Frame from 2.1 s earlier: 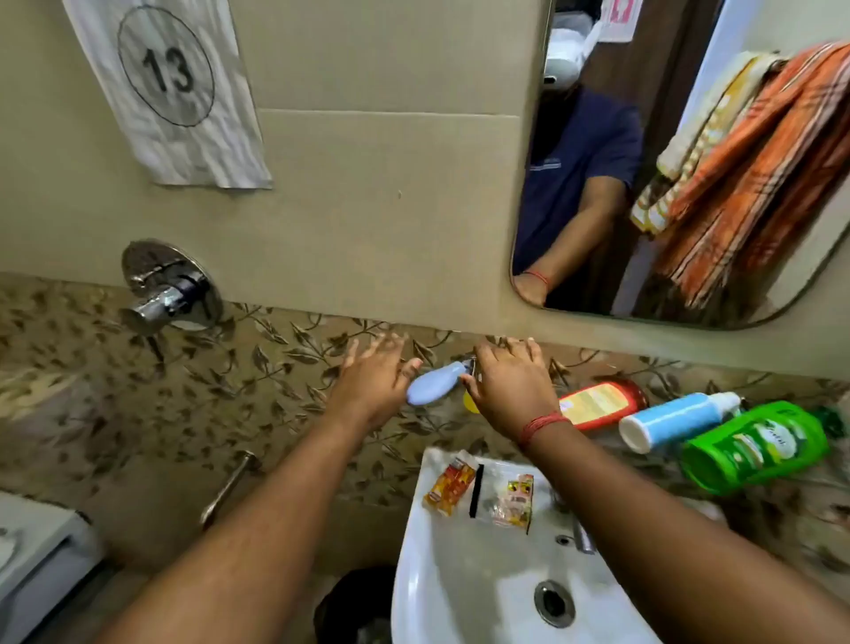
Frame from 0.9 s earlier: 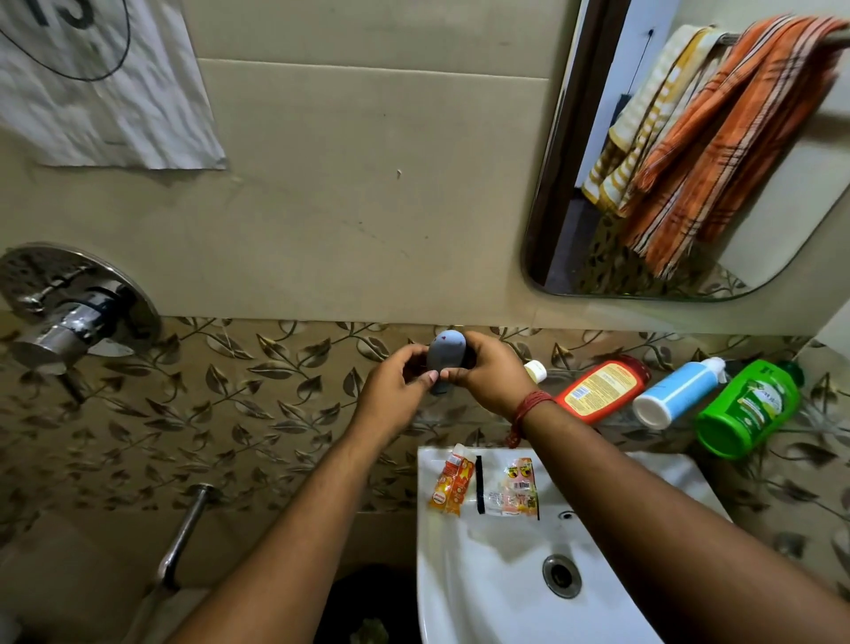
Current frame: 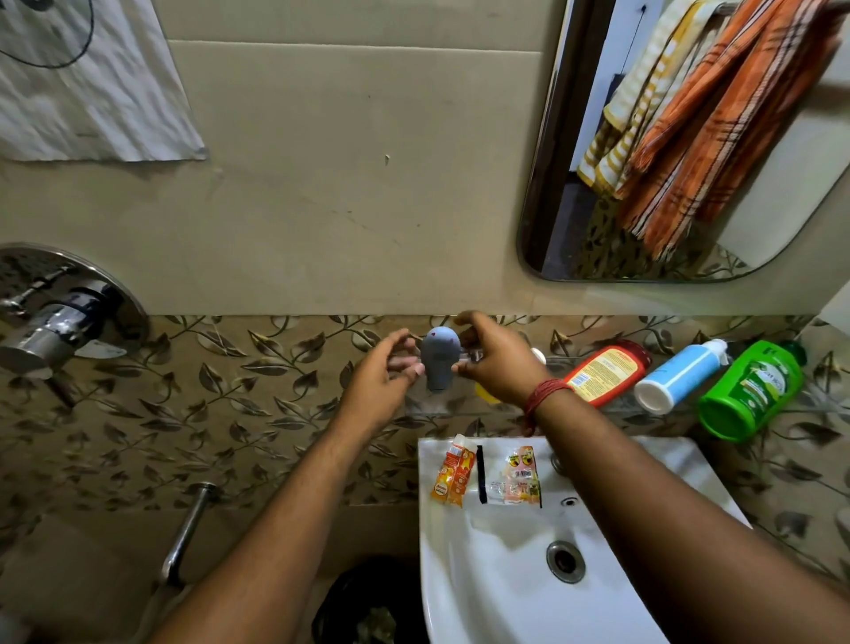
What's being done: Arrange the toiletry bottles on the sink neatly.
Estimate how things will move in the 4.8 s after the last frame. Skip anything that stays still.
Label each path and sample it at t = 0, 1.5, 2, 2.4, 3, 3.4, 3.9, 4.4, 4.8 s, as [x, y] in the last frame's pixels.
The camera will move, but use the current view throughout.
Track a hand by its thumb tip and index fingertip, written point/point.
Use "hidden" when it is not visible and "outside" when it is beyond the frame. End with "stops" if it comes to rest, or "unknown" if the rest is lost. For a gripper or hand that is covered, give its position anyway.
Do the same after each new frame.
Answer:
small yellow squeeze bottle: [491, 390] [541, 348] [538, 348] [535, 352] [528, 353] stops
red shampoo bottle: [602, 376] [602, 376] [602, 376] [602, 376] [602, 376] [602, 376] [611, 372] [606, 389] [584, 383]
left hand: [415, 364]/[407, 329] [496, 371]/[468, 343] [502, 359]/[500, 320] [511, 358]/[504, 331] [516, 358]/[506, 338] [528, 394]/[528, 381] [581, 401]/[567, 383] [586, 425]/[574, 396] [569, 421]/[548, 406]
right hand: [454, 365]/[454, 322] [532, 352]/[508, 332] [529, 350]/[520, 327] [530, 358]/[521, 333] [529, 359]/[521, 329] [604, 379]/[574, 344] [597, 410]/[576, 377] [600, 415]/[570, 386] [621, 402]/[625, 370]

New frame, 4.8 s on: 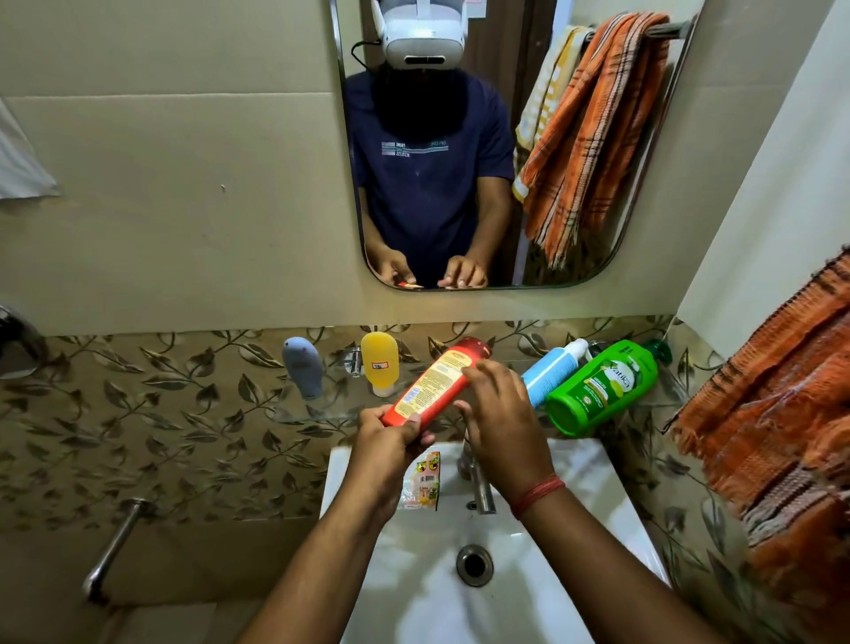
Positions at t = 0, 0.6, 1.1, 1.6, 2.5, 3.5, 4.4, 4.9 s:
red shampoo bottle: [434, 385] [452, 327] [466, 336] stops
light blue bottle with white pump: [550, 373] [550, 373] [550, 373] [550, 373] [532, 383] [562, 327] [542, 337] [546, 335]
left hand: [416, 421]/[402, 409] [452, 374]/[446, 341] [453, 361]/[452, 328] [454, 364]/[448, 334] [526, 395]/[519, 367] [557, 364]/[549, 320] [541, 364]/[524, 318] [548, 363]/[516, 315]
right hand: [461, 402]/[466, 372] [454, 351]/[458, 320] [463, 358]/[466, 325] [461, 366]/[465, 331] [541, 348]/[546, 332] [577, 338]/[580, 332] [546, 354]/[551, 322] [551, 355]/[561, 319]

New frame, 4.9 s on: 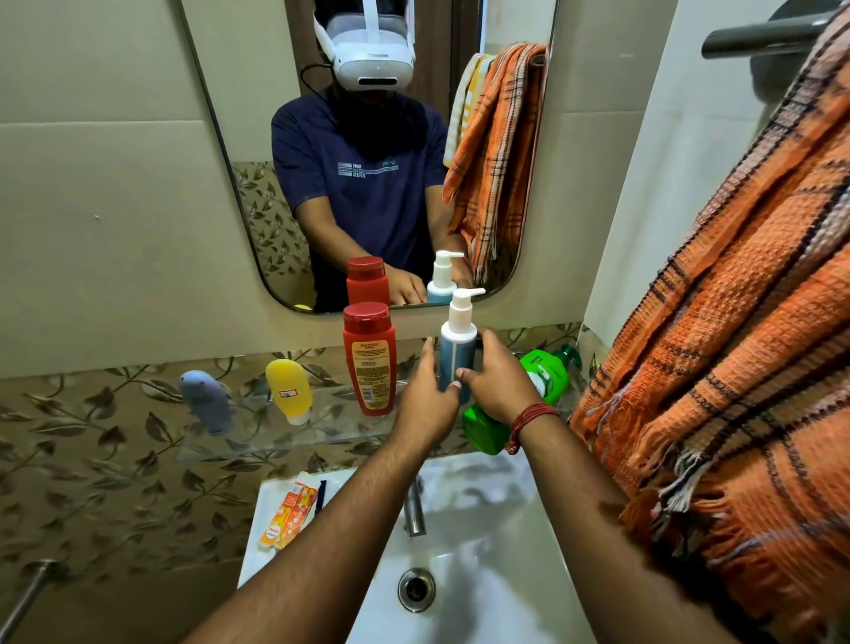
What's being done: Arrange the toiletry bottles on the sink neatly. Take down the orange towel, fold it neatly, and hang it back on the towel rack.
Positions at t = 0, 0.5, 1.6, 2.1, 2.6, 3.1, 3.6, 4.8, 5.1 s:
green pump bottle: [534, 385] [520, 397] [539, 334] [533, 333] stops
orange plaid towel: [733, 325] [733, 325] [733, 325] [733, 325] [733, 325] [733, 325] [733, 325] [806, 337] [714, 443]
left hand: [458, 378]/[427, 332] [492, 412]/[483, 407] [526, 401]/[514, 348] [526, 400]/[496, 342] [512, 417]/[487, 365] [455, 480]/[453, 441] [448, 544]/[442, 478] [796, 294]/[802, 259] [598, 571]/[651, 487]
right hand: [460, 370]/[470, 334] [511, 395]/[535, 392] unknown

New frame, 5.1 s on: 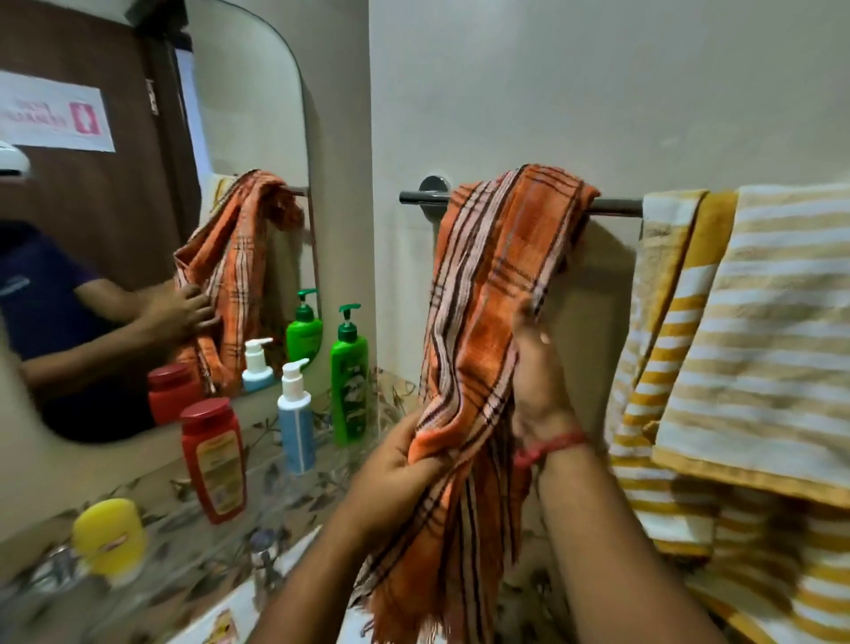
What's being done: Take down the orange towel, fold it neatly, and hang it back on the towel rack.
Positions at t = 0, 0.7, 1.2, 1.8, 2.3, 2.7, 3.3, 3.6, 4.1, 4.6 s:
orange plaid towel: [478, 378] [388, 451] [327, 549] outside outside outside outside outside outside outside
left hand: [461, 462]/[465, 409] [353, 338]/[363, 323] [181, 382]/[245, 375] [205, 521]/[247, 520] [105, 535]/[177, 532] [257, 475]/[307, 511] [253, 576]/[279, 581] [347, 454]/[344, 465] [200, 601]/outside [217, 573]/[214, 623]
right hand: [512, 291]/[489, 296] [464, 349]/[429, 316] [349, 390]/[334, 367] [389, 461]/[374, 453] outside/[290, 631] [330, 631]/[323, 567] [347, 469]/[351, 483] [349, 608]/[298, 545] [371, 395]/[353, 433] [367, 354]/[354, 394]

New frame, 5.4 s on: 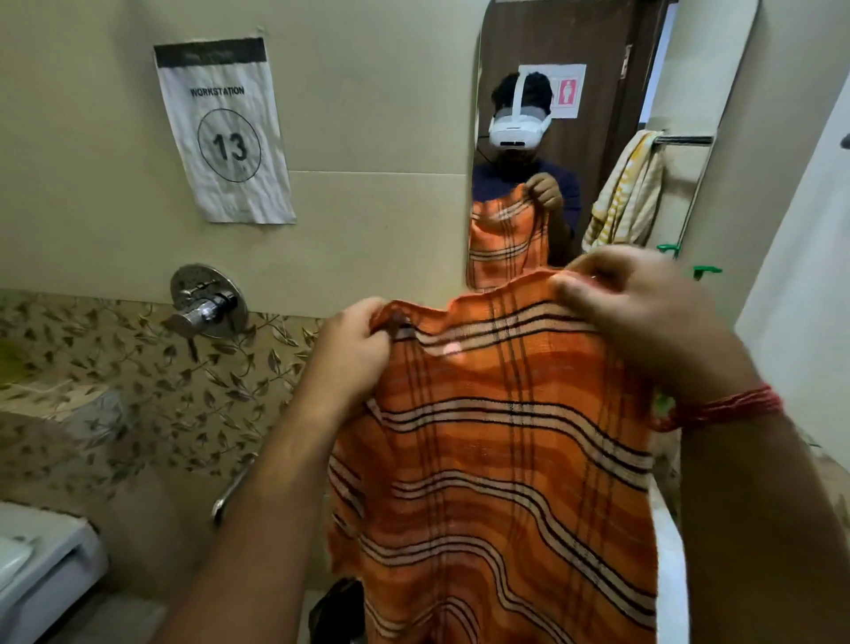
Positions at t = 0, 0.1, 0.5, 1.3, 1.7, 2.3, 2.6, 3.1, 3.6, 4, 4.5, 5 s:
orange plaid towel: [502, 465] [486, 477] [486, 454] [481, 444] [486, 432] [495, 439] [493, 438] [477, 463] [452, 427] [446, 464] [451, 420] [436, 470]
left hand: [387, 332]/[405, 321] [442, 322]/[454, 328] [361, 338]/[392, 326] [400, 322]/[418, 307] [381, 277]/[374, 277] [391, 294]/[397, 297] [356, 309]/[393, 306] [518, 319]/[506, 314] [307, 235]/[306, 257] [509, 315]/[508, 289] [417, 228]/[424, 252] [498, 312]/[497, 305]
right hand: [549, 278]/[553, 280] [471, 342]/[476, 304] [523, 291]/[520, 314] [542, 275]/[542, 311] [547, 274]/[542, 310] [533, 286]/[534, 324] [526, 293]/[526, 329] [471, 327]/[465, 323] [537, 323]/[543, 333] [497, 286]/[484, 299] [515, 290]/[505, 308] [475, 286]/[457, 304]

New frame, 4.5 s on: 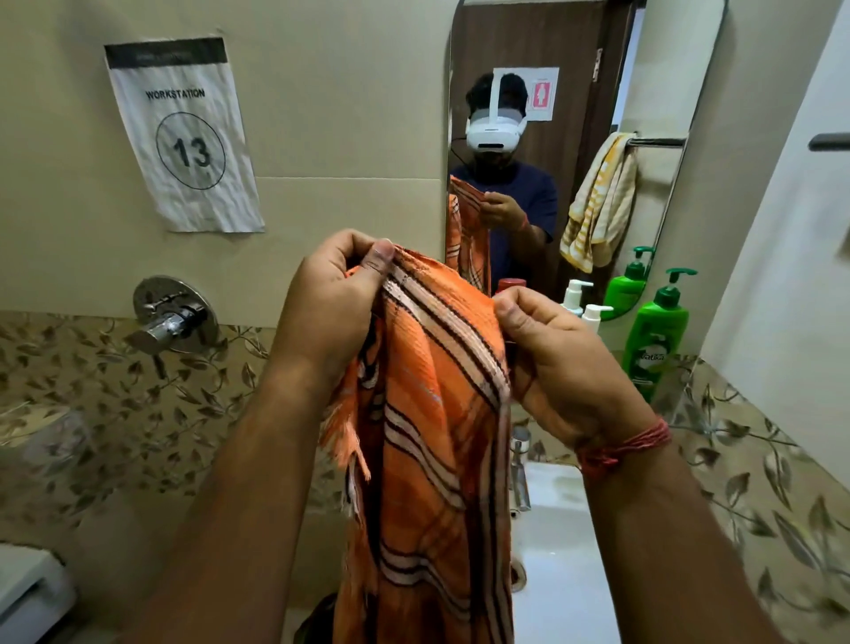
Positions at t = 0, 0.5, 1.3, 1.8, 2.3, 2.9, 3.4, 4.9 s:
orange plaid towel: [428, 445] [411, 501] [441, 475] [447, 487] [438, 461] [431, 461] [437, 461] [441, 504]
left hand: [385, 239]/[393, 265] [473, 329]/[472, 319] [383, 243]/[392, 274] [379, 245]/[387, 264] [319, 225]/[328, 249] [301, 228]/[328, 255] [302, 215]/[302, 235] [437, 332]/[447, 332]
right hand: [491, 304]/[481, 322] [448, 300]/[430, 319] [471, 347]/[466, 356] [494, 284]/[480, 303] [487, 342]/[483, 351] [511, 356]/[504, 353] [532, 330]/[526, 335] [484, 367]/[490, 374]

